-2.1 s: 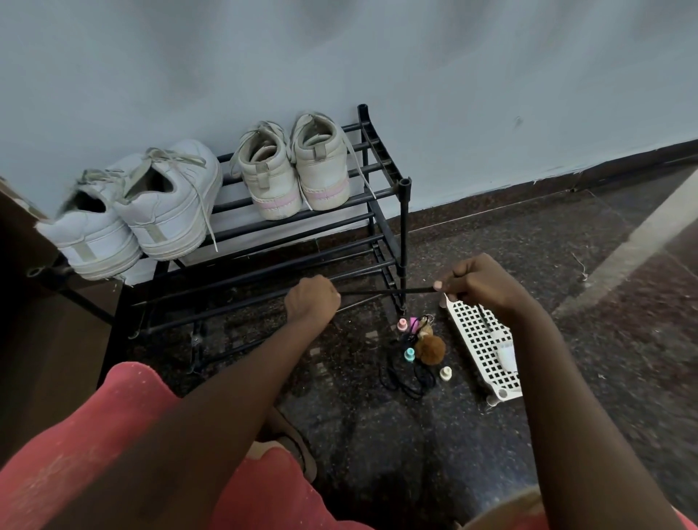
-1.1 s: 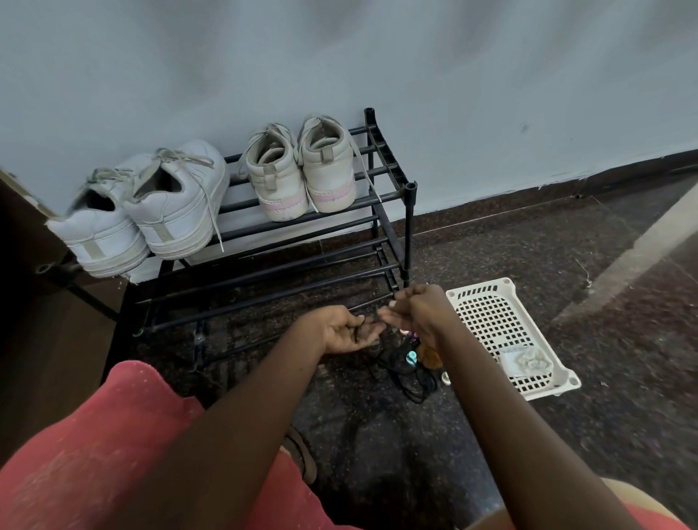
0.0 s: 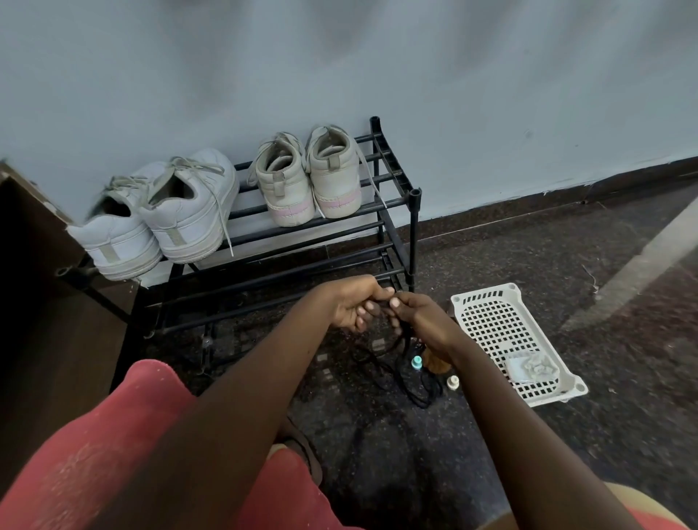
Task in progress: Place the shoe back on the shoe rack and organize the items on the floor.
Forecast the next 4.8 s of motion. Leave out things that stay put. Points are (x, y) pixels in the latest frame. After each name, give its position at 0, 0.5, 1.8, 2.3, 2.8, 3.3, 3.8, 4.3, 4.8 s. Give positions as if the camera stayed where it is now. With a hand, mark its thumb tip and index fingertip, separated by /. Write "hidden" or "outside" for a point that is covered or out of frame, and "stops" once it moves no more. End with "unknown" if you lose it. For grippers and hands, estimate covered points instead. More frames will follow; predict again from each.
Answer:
black shoelace: (387, 333) (383, 303) (405, 336) (396, 348) (374, 353) (382, 313) (382, 311) (368, 349) (407, 323)
left hand: (387, 294)/(388, 310) (311, 302)/(316, 305) (276, 322)/(286, 321) (386, 349)/(398, 351) (377, 340)/(384, 343) (360, 292)/(359, 299) (329, 307)/(335, 309) (383, 317)/(403, 345) (411, 331)/(408, 342)
right hand: (389, 304)/(379, 313) (451, 305)/(446, 310) (480, 319)/(480, 310) (414, 322)/(410, 325) (391, 328)/(390, 328) (388, 328)/(376, 334) (422, 316)/(422, 316) (376, 337)/(375, 337) (429, 329)/(417, 283)

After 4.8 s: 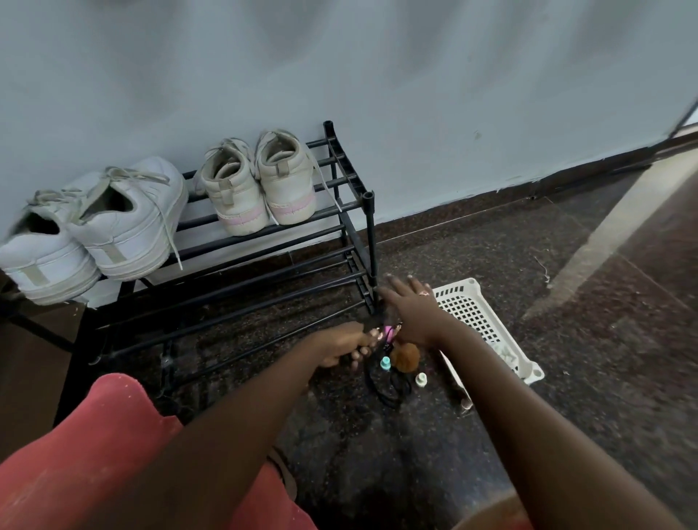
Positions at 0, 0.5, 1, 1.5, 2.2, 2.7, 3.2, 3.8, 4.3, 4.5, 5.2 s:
black shoelace: (371, 326) (465, 314) (478, 303) (481, 311) (467, 305) (477, 320) stops
black shoelace: (386, 385) (386, 385) (386, 385) (386, 385) (386, 385) (386, 385) (373, 379) (379, 331) (371, 348) (375, 333) (378, 364)
left hand: (375, 334)/(372, 345) (458, 314)/(454, 311) (468, 286)/(468, 288) (469, 296)/(474, 289) (439, 300)/(449, 294) (359, 365)/(356, 367) (368, 379)/(361, 384) (369, 317)/(375, 313) (353, 317)/(356, 322) (341, 287)/(349, 286) (359, 300)/(368, 305)
right hand: (392, 330)/(378, 285) (468, 322)/(461, 315) (492, 311)/(488, 307) (502, 332)/(497, 330) (473, 319)/(475, 316) (396, 380)/(391, 378) (387, 385)/(387, 388) (386, 310)/(382, 290) (365, 311)/(362, 317) (377, 311)/(375, 322) (363, 316)/(363, 324)

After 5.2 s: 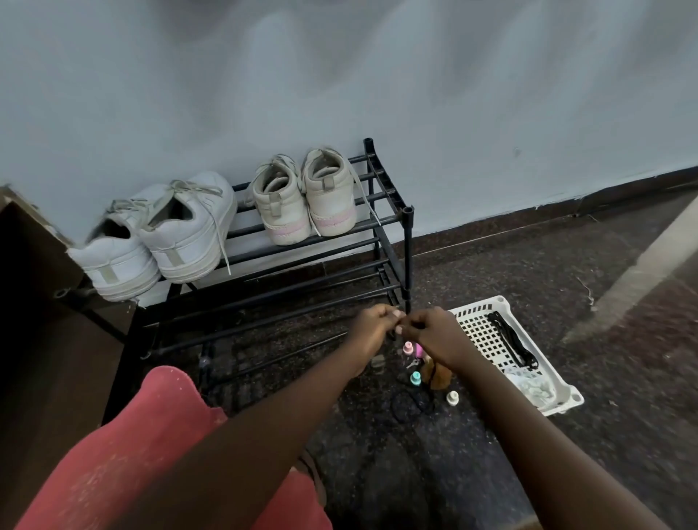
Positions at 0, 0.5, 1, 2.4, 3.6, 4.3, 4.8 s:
black shoelace: (412, 377) (439, 373) (423, 371) (429, 352) (418, 335) (404, 330) (419, 328)
left hand: (395, 312)/(404, 318) (360, 335)/(367, 338) (385, 331)/(390, 335) (397, 329)/(397, 328) (379, 334)/(381, 334) (301, 354)/(299, 360) (279, 358)/(278, 365)
right hand: (398, 328)/(399, 336) (432, 320)/(438, 326) (406, 330)/(398, 330) (421, 331)/(415, 327) (432, 334)/(427, 334) (476, 309)/(476, 313) (508, 299)/(512, 300)

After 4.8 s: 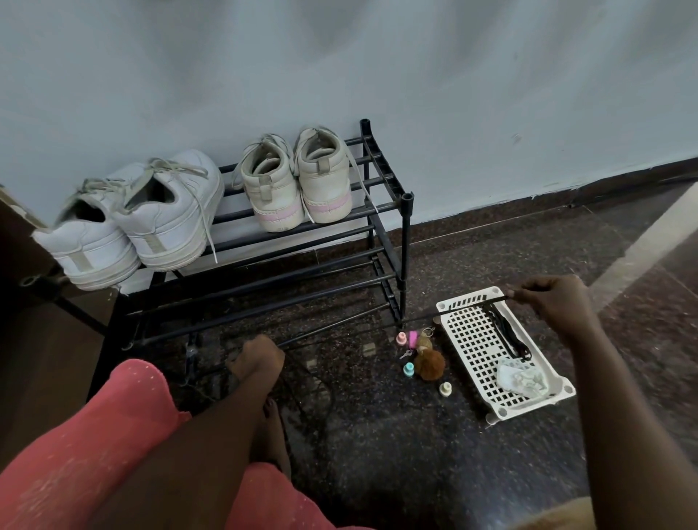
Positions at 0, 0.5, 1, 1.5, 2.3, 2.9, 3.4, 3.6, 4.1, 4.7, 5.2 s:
black shoelace: (414, 320) (420, 333) (396, 322) (402, 334) (407, 331) (394, 298) (400, 329) (400, 334) (418, 341) (388, 331) (402, 317)
left hand: (269, 350)/(267, 357) (313, 339)/(309, 345) (385, 309)/(377, 300) (411, 309)/(421, 282) (413, 277)/(424, 275) (342, 256)/(351, 254) (306, 315)/(309, 303) (285, 326)/(290, 312) (273, 320)/(271, 309) (389, 296)/(399, 296) (398, 284)/(411, 283)
right hand: (507, 292)/(512, 292) (487, 300)/(480, 296) (417, 296)/(408, 282) (424, 297)/(419, 297) (414, 269)/(414, 254) (408, 294)/(398, 316) (471, 328)/(471, 335) (489, 335)/(507, 333) (505, 311)/(498, 312) (406, 304)/(395, 294) (405, 279)/(407, 264)

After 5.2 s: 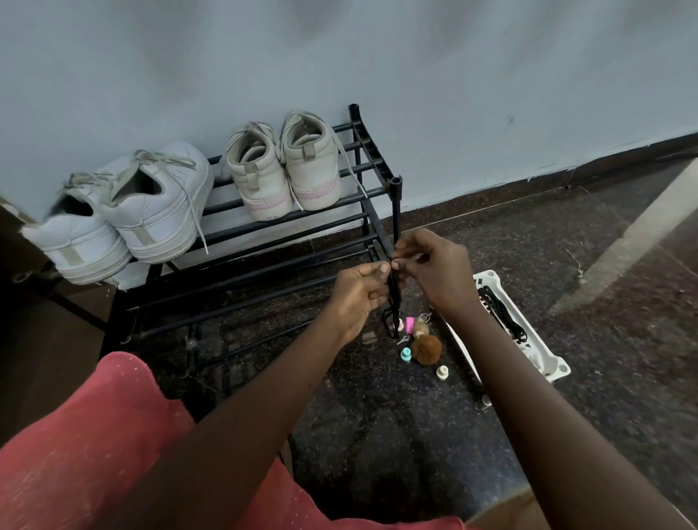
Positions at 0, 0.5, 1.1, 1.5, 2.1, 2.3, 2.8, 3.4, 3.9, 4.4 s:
black shoelace: (393, 301) (361, 296) (394, 317) (400, 305) (436, 306) (474, 289) (508, 297) (490, 300) (487, 292) (487, 292)
brown pom-pom doll keychain: (425, 346) (425, 346) (425, 346) (425, 346) (425, 346) (425, 346) (425, 346) (425, 346) (425, 346) (424, 328)
left hand: (389, 268)/(401, 267) (327, 257)/(330, 252) (357, 284)/(364, 287) (395, 285)/(399, 276) (429, 278)/(434, 278) (463, 300)/(467, 299) (477, 293)/(482, 290) (471, 292)/(475, 289) (422, 305)/(426, 299) (399, 319)/(402, 316)
right hand: (395, 262)/(396, 248) (381, 301)/(370, 317) (416, 301)/(405, 298) (407, 296)/(401, 289) (436, 284)/(433, 279) (475, 287)/(474, 284) (521, 324)/(515, 319) (505, 320)/(503, 319) (496, 321)/(490, 320) (418, 343)/(415, 331)

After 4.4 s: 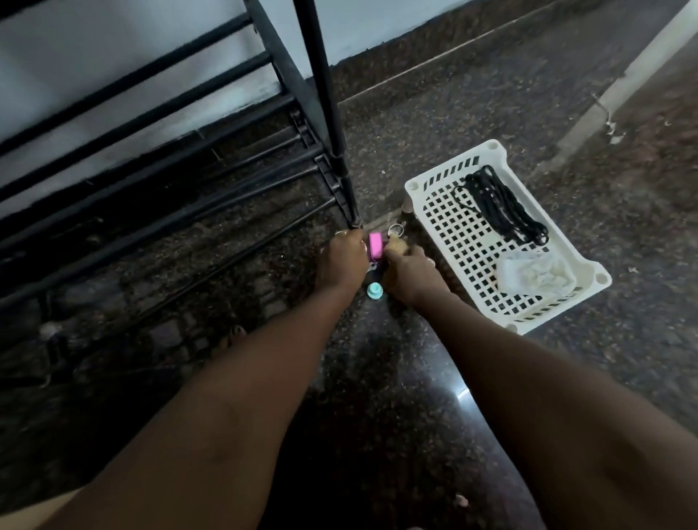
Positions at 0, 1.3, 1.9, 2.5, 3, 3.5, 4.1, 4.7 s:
brown pom-pom doll keychain: (396, 249) (476, 199) (475, 207) (472, 209) (476, 208) (487, 215) stops
bright pink keychain: (375, 246) hidden hidden (450, 201) (455, 211) stops
small teal-capped bottle: (374, 291) hidden hidden hidden hidden (378, 292) (415, 261) (478, 253)
small cream-capped bottle: (428, 308) (428, 308) (428, 308) (428, 308) (428, 308) (427, 308) (426, 307) (494, 245)
left hand: (358, 242)/(362, 236) (372, 242)/(375, 239) (378, 244)/(380, 244) (443, 209)/(439, 196) (428, 197)/(431, 185) (382, 303)/(381, 283) (416, 265)/(413, 245) (476, 249)/(473, 239)
right hand: (389, 273)/(383, 255) (481, 198)/(471, 184) (485, 210)/(471, 200) (489, 212)/(483, 196) (481, 217)/(482, 196) (413, 313)/(398, 299) (434, 300)/(427, 293) (496, 246)/(499, 237)

